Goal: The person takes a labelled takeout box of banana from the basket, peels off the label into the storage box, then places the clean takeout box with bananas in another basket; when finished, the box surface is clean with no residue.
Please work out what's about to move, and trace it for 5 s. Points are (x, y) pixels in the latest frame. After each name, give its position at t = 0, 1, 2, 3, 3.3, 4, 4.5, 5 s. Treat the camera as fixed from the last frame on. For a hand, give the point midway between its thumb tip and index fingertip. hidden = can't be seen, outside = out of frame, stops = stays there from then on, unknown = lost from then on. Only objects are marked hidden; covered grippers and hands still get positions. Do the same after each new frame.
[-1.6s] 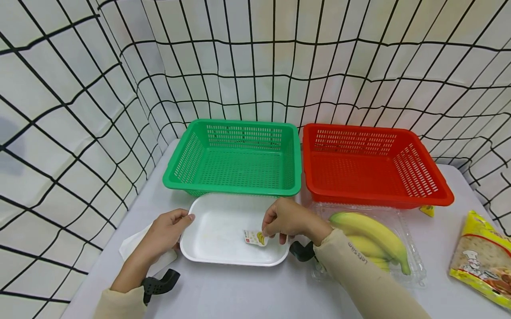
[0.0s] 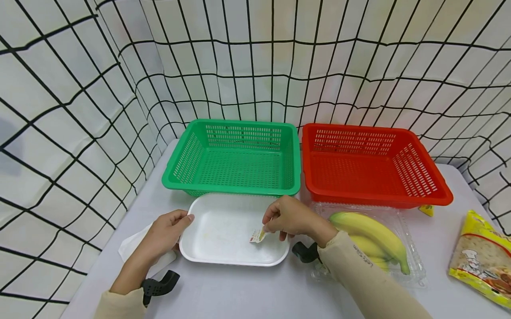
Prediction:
left hand: (186, 217) (186, 215) (190, 199) (277, 224) (299, 238) (315, 249) stops
right hand: (255, 229) (260, 222) (289, 208) (378, 213) (392, 217) (392, 231) (389, 240) (387, 246)

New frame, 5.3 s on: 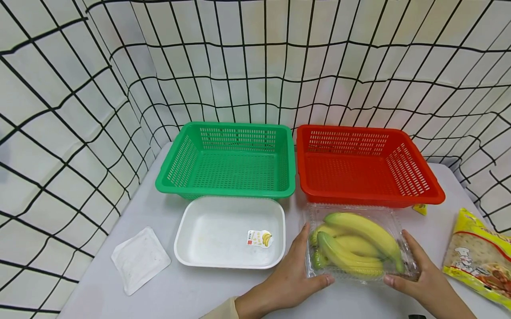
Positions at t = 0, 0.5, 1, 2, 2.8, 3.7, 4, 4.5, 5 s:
clear plastic takeout box of bananas: (359, 243) (359, 244) (361, 245) (363, 249) (334, 214) (284, 170) (269, 162) (248, 154) (239, 153)
left hand: (310, 245) (310, 245) (311, 247) (308, 249) (278, 215) (233, 172) (220, 162) (202, 153) (196, 152)
right hand: (381, 246) (382, 248) (385, 249) (393, 252) (365, 219) (304, 170) (287, 160) (262, 153) (257, 151)

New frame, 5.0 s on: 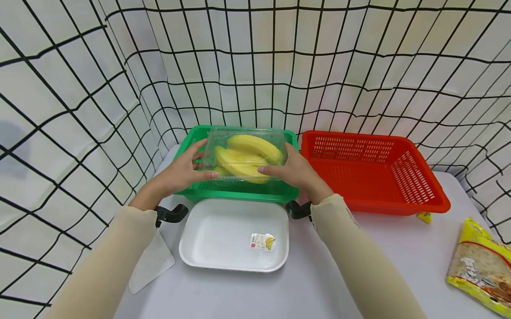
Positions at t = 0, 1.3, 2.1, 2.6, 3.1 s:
clear plastic takeout box of bananas: (245, 156) (242, 164) (241, 165) (241, 165) hidden
left hand: (203, 154) (202, 165) stops
right hand: (263, 155) (255, 165) stops

